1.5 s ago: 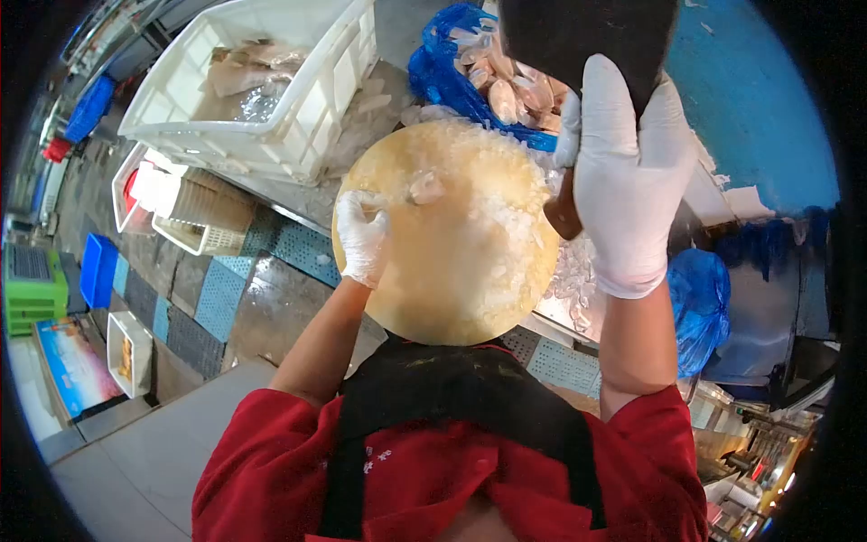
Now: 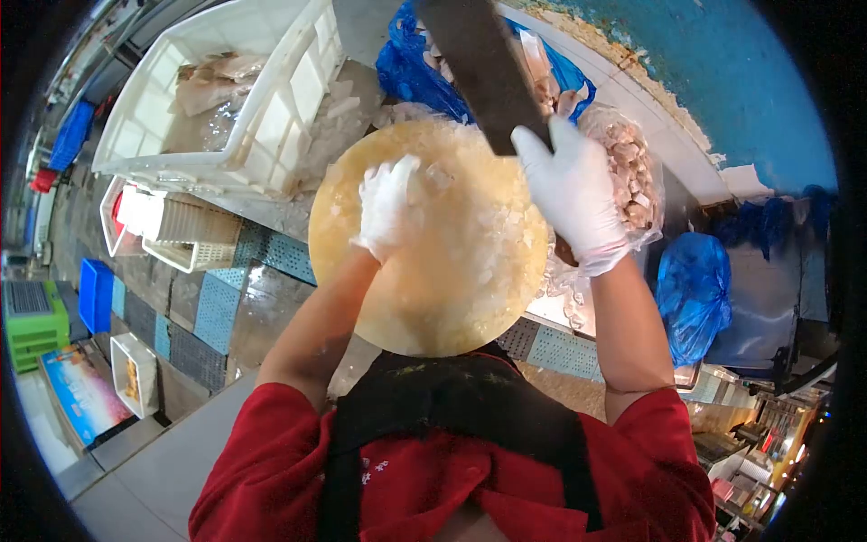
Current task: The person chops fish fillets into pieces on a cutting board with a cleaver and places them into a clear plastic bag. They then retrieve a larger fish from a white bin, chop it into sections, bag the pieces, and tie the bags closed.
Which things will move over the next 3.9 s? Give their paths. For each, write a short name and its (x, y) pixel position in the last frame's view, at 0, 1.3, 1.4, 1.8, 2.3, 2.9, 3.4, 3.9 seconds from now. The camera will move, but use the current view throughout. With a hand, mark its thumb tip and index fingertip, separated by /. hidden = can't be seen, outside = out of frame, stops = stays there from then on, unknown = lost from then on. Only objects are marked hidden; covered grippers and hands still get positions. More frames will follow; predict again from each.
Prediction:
cleaver with wooden handle: (490, 75) (532, 101) (527, 140) (563, 228) (626, 271) (634, 282) (634, 286) (629, 294)
small pale fish piece: (431, 179) (416, 185) (435, 179) (472, 169) (607, 156) hidden hidden hidden
left hand: (416, 194)/(420, 166) (414, 192)/(419, 172) (434, 184)/(441, 161) (488, 182)/(488, 163) (606, 135)/(616, 146) (616, 157)/(617, 156) (632, 184)/(626, 171) (631, 220)/(647, 211)
right hand: (516, 139)/(534, 148) (547, 153)/(564, 162) (544, 191)/(551, 197) (570, 265)/(566, 276) (623, 305)/(618, 311) (630, 315)/(624, 316) (631, 318)/(624, 319) (626, 327)/(618, 330)

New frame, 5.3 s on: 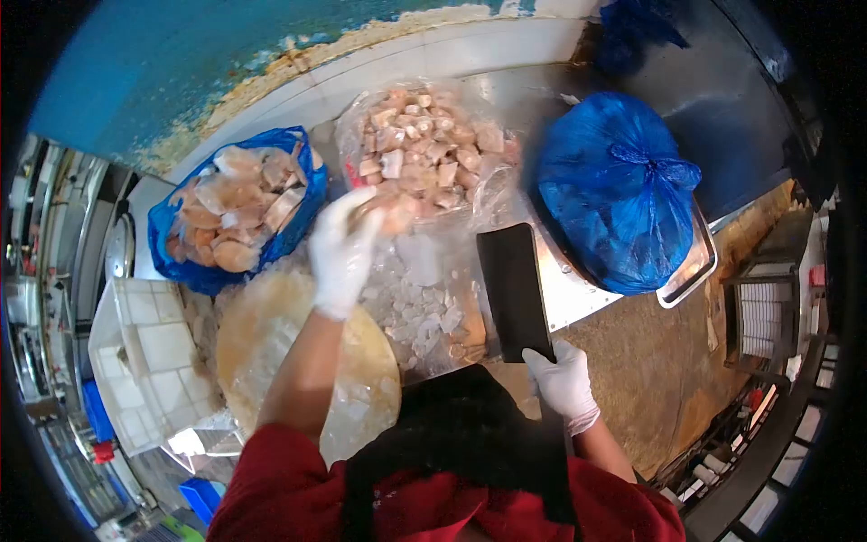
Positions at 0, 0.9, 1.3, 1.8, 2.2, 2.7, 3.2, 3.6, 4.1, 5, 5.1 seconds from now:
cleaver with wooden handle: (516, 301) (148, 407) (267, 383) (432, 324) (515, 306) (534, 309) (378, 310) (290, 362) (264, 385) (190, 392) (214, 393)
small pink fish piece: (393, 213) (292, 375) (291, 377) (293, 331) (436, 134) hidden hidden hidden hidden hidden hidden
small pinkish-white fish piece: hidden hidden hidden hidden (489, 147) (495, 127) (287, 380) (262, 416) (269, 425) (241, 424) (241, 424)
left hand: (377, 211)/(369, 194) (294, 388)/(293, 383) (293, 393)/(280, 388) (305, 328)/(296, 305) (441, 148)/(444, 123) (493, 156)/(506, 127) (305, 378)/(287, 355) (296, 396)/(277, 381) (297, 400)/(294, 405) (299, 411)/(292, 417) (304, 416)/(294, 422)
right hand: (526, 353)/(527, 352) (179, 436)/(190, 424) (300, 396)/(312, 388) (453, 377)/(469, 378) (522, 353)/(523, 352) (540, 358)/(540, 361) (414, 359)/(422, 358) (334, 394)/(353, 391) (302, 412)/(317, 406) (230, 426)/(238, 420) (252, 418)/(260, 408)

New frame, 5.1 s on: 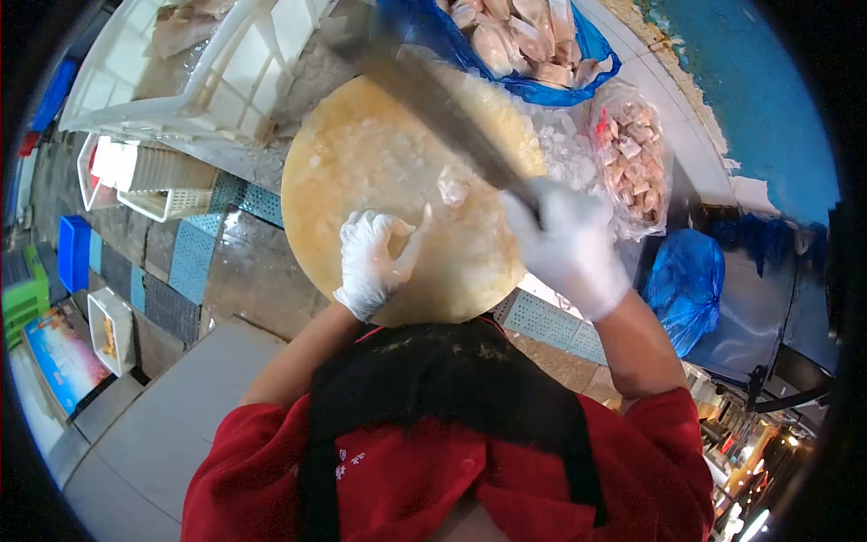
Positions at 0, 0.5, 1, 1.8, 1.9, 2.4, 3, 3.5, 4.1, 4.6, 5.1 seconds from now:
cleaver with wooden handle: (444, 119) (478, 137) (457, 176) (593, 265) (598, 280) (601, 261) (418, 245) (451, 184) (456, 189) (445, 187) (504, 184)
small pinkish-white fish piece: (454, 187) (460, 215) (442, 219) (519, 188) (561, 170) hidden hidden hidden hidden hidden hidden
large headless fish: (190, 24) (190, 24) (190, 24) (190, 24) (190, 24) (190, 24) (190, 24) (192, 1) (212, 2) outside (273, 11)
left hand: (416, 236)/(404, 233) (466, 230)/(462, 201) (446, 248)/(434, 215) (499, 187)/(494, 167) (542, 173)/(529, 159) (648, 101)/(631, 90) (98, 44)/(112, 36) (192, 14)/outside (206, 27)/outside outside (244, 65)/outside
right hand: (499, 200)/(520, 200) (518, 192)/(533, 198) (484, 233)/(502, 233) (587, 309)/(580, 318) (589, 320)/(583, 331) (595, 305)/(586, 308) (466, 274)/(474, 271) (469, 239)/(482, 247) (467, 245)/(480, 256) (461, 243)/(477, 254) (487, 239)/(489, 241)

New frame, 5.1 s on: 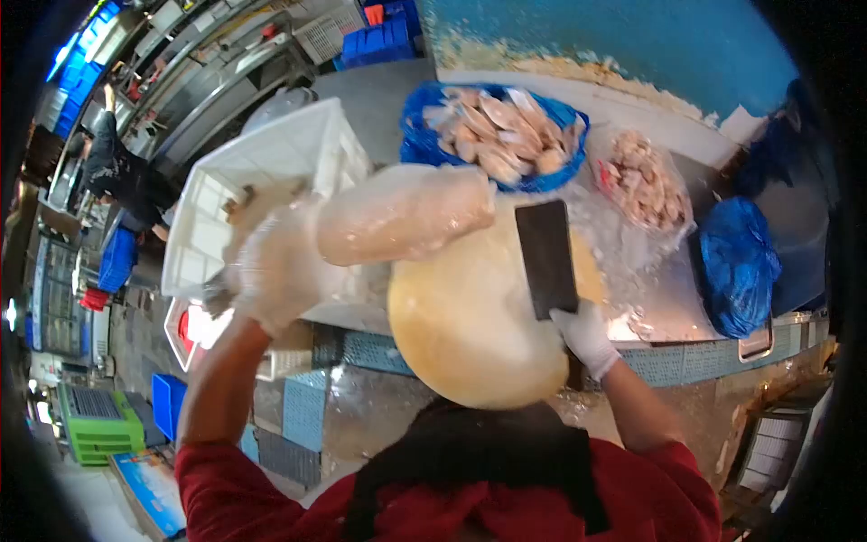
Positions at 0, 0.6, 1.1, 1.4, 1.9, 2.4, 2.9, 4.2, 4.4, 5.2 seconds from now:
cleaver with wooden handle: (549, 266) (553, 258) (518, 258) (533, 252) (500, 241) (678, 53) (498, 208) (493, 251) (511, 124) outside
large headless fish: (379, 221) (473, 313) (476, 314) (473, 308) (476, 296) (475, 287) (481, 281) stops
left hand: (351, 246)/(336, 182) (468, 375)/(442, 350) (462, 364)/(425, 341) (461, 359)/(426, 341) (468, 341)/(433, 324) (468, 334)/(433, 314) (470, 334)/(432, 309) (480, 324)/(445, 304) (481, 325)/(446, 300) (485, 314)/(454, 299)
right hand: (553, 311)/(557, 312) (579, 292)/(585, 287) (546, 292)/(559, 282) (560, 273)/(571, 267) (550, 273)/(565, 264) outside (528, 228)/(542, 215) (520, 280)/(531, 275) (529, 155)/(550, 134) (665, 72)/(659, 64)

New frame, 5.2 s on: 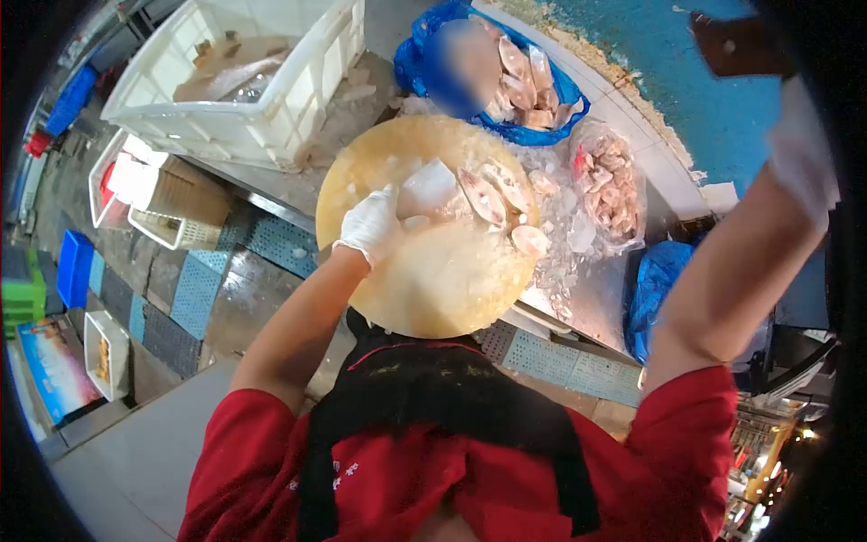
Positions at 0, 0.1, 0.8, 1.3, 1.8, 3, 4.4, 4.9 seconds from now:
cleaver with wooden handle: (742, 45) (547, 44) (446, 173) (715, 37) (521, 37) (445, 71) (402, 181) (393, 190)
large headless fish: (421, 194) (427, 195) (419, 199) (423, 197) (430, 190) (426, 200) (456, 189) (456, 189)
left hand: (422, 223)/(394, 199) (421, 226)/(394, 202) (415, 236)/(391, 198) (414, 225)/(394, 194) (424, 217)/(402, 181) (381, 229)/(387, 210) (388, 228)/(384, 222) (388, 225)/(385, 220)
right hand: (702, 89)/(698, 83) (560, 145)/(576, 142) (467, 220)/(485, 219) outside/(691, 7) (547, 62)/(558, 76) (476, 120)/(498, 127) (420, 213)/(436, 214) (421, 229)/(439, 231)

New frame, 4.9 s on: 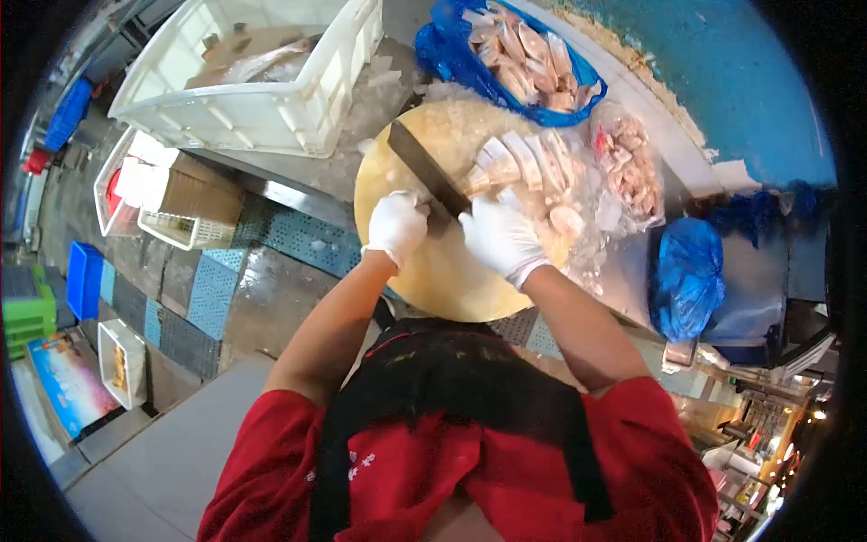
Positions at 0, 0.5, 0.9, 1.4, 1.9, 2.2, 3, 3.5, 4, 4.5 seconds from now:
cleaver with wooden handle: (431, 172) (423, 221) (440, 236) stops
large headless fish: (488, 169) (488, 169) (488, 169) (488, 169) (488, 169) (488, 169) (488, 169) (488, 169) (488, 169) (501, 157)
dark fish tail: (433, 217) (301, 50) hidden hidden hidden hidden hidden hidden hidden hidden
round fish end slice: (566, 221) (566, 221) (568, 220) (575, 217) (616, 202) (608, 207) hidden hidden hidden (629, 191)
bunch of oval fish slices: (558, 160) (558, 160) (558, 160) (558, 160) (554, 162) (558, 151) (580, 115) (569, 70) (562, 59) (562, 59)
white-skinned fish steak: (543, 163) (543, 163) (543, 163) (543, 163) (543, 163) (543, 163) (543, 163) (543, 163) (549, 152) (554, 140)
left hand: (428, 207)/(423, 202) (366, 37)/(357, 9) (479, 198)/(500, 185) (509, 130)/(515, 107) (602, 162)/(597, 149) (590, 159)/(581, 150) (613, 124)/(605, 120) (595, 83)/(584, 68) (628, 158)/(636, 135) (546, 167)/(511, 121)
right hand: (465, 208)/(482, 210) (449, 268)/(468, 254) (563, 247)/(572, 226) (580, 213)/(563, 214) (628, 193)/(612, 181) (615, 189)/(599, 184) (582, 169)/(580, 157) (549, 163)/(557, 133) (548, 161)/(539, 148) (558, 149)/(552, 140)

